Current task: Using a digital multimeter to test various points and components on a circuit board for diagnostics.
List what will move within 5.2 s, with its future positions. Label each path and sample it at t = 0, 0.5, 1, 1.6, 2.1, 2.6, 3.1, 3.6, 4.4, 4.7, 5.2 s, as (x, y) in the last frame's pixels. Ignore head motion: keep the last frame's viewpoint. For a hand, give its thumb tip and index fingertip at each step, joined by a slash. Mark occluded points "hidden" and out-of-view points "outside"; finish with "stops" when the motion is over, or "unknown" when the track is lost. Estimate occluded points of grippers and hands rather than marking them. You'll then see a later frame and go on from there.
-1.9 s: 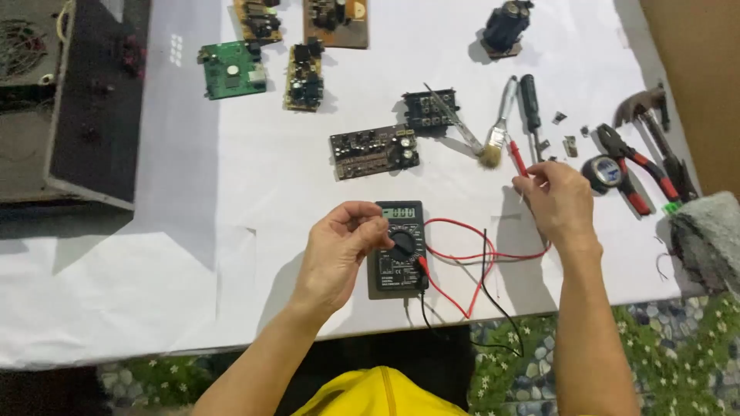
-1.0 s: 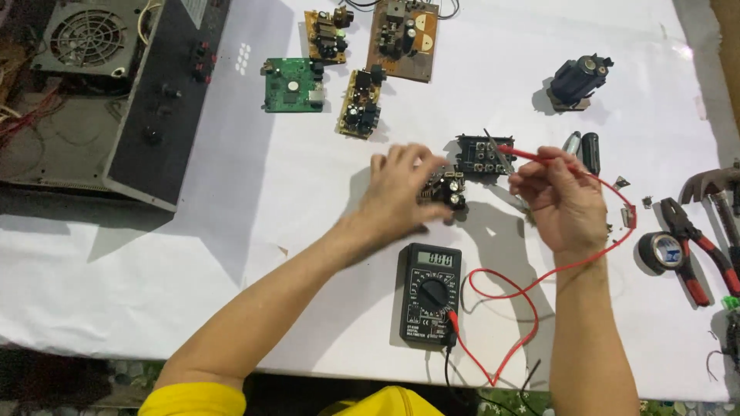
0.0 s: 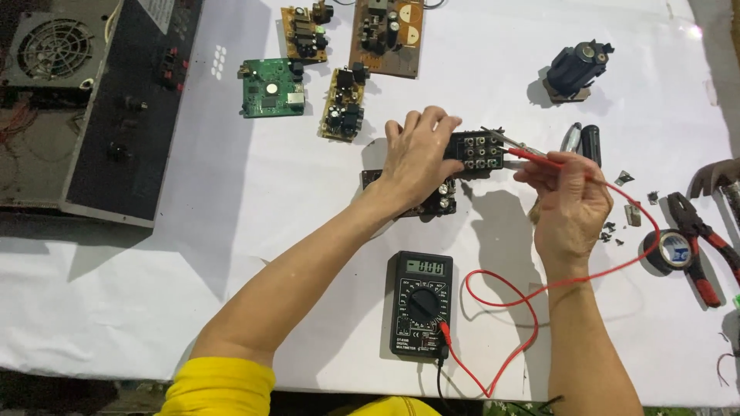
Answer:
red multimeter probe: (546, 163) (508, 185) (544, 175) (532, 177) (528, 182) (525, 182) (527, 176) (562, 169) (607, 174) (524, 179) (525, 182)
black RCA jack panel: (475, 151) (473, 151) (473, 151) (462, 154) (460, 156) (459, 157) (459, 156) (458, 157) stops
clear tester screwdriver: (520, 146) (520, 146) (520, 146) (520, 146) (520, 146) (520, 146) (520, 146) (516, 159) (580, 183) (608, 193) (608, 193)
black-handled screwdriver: (591, 150) (591, 150) (591, 150) (591, 150) (591, 150) (591, 150) (591, 150) (591, 150) (585, 169) stops
left hand: (461, 166)/(457, 122) (527, 332)/(521, 325) (444, 148)/(448, 117) (436, 151)/(441, 130) (425, 172)/(411, 172) (440, 161)/(442, 130) (433, 141)/(440, 129) (430, 140)/(440, 136) stops
right hand: (575, 157)/(550, 159) (514, 176)/(497, 179) (547, 161)/(531, 161) (536, 166)/(520, 167) (524, 170)/(512, 174) (525, 169)/(508, 168) (527, 165)/(512, 164) (549, 159)/(541, 153) (597, 171)/(593, 143) (521, 175)/(512, 169) (518, 169)/(514, 177)

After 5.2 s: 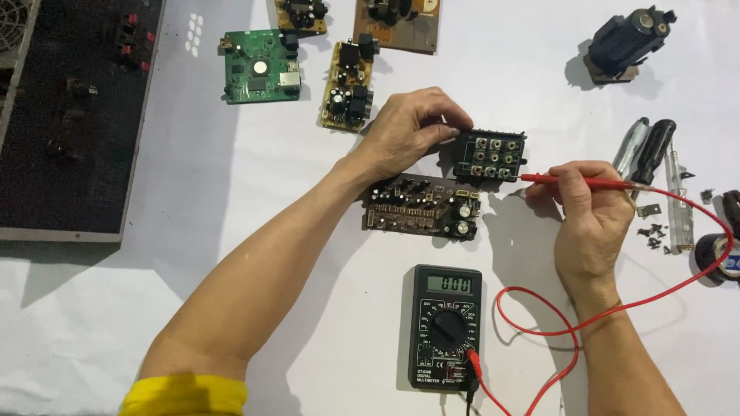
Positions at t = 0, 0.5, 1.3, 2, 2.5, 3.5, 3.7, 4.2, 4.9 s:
red multimeter probe: (573, 181) (570, 182) (578, 180) (577, 180) (575, 184) (557, 191) (554, 191) (570, 192) (539, 201)
right hand: (566, 166)/(558, 175) (563, 170)/(549, 176) (575, 167)/(559, 172) (577, 166)/(560, 171) (569, 172)/(556, 173) (550, 179)/(535, 178) (547, 178)/(530, 180) (565, 179)/(546, 179) (522, 194)/(517, 190)

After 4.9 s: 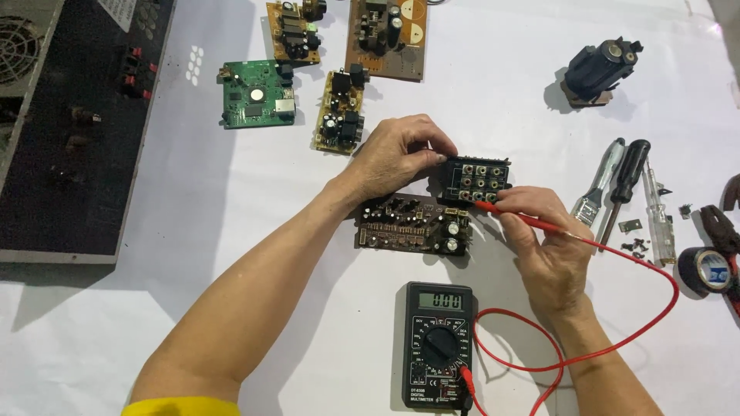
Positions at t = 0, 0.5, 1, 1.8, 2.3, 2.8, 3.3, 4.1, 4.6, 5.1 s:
red multimeter probe: (523, 218) (523, 216) (525, 214) (523, 217) (524, 210) (528, 209) (533, 207) (553, 204) (555, 208) (560, 202)
black RCA jack panel: (476, 181) (476, 180) (477, 181) (477, 180) (477, 180) (477, 180) (476, 181) (476, 181) (477, 180) (467, 168)
left hand: (445, 158)/(455, 150) (444, 157)/(455, 151) (445, 157)/(456, 149) (445, 157)/(455, 149) (446, 157)/(456, 150) (446, 157)/(456, 150) (445, 158)/(454, 151) (443, 158)/(455, 154) (444, 158)/(455, 154) (415, 262)/(413, 180)
right hand: (506, 212)/(502, 208) (509, 208)/(504, 202) (511, 207)/(506, 203) (508, 208)/(503, 204) (510, 205)/(504, 199) (508, 205)/(503, 202) (521, 199)/(516, 197) (545, 196)/(535, 196) (547, 196)/(535, 199) (554, 188)/(537, 190)

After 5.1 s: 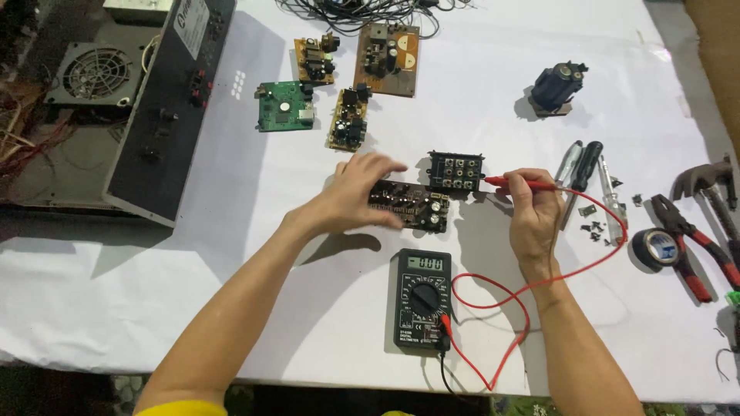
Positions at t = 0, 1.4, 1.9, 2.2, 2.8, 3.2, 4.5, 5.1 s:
dark brown circuit board with capacitors: (407, 205) (439, 216) (440, 206) stops
left hand: (406, 232)/(406, 170) (436, 235)/(432, 195) (438, 224)/(430, 184) (440, 223)/(432, 185) (439, 225)/(431, 180) stops

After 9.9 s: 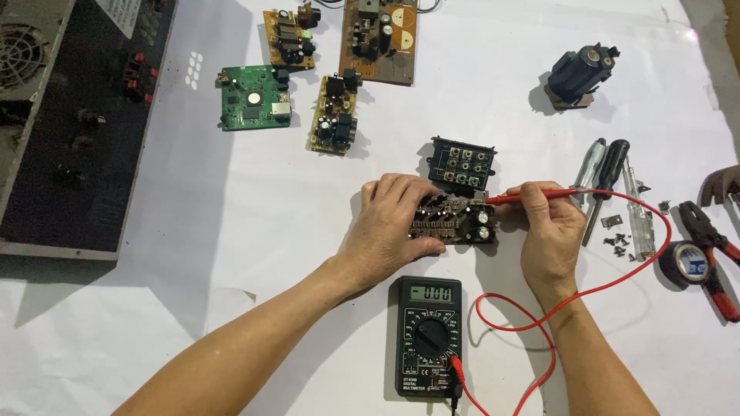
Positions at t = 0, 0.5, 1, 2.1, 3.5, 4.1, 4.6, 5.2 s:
right hand: (530, 180)/(510, 192) (528, 183)/(509, 191) (547, 177)/(523, 190) (532, 183)/(512, 193) (536, 183)/(511, 192) (550, 179)/(523, 191) (540, 181)/(516, 193) (536, 182)/(515, 193)

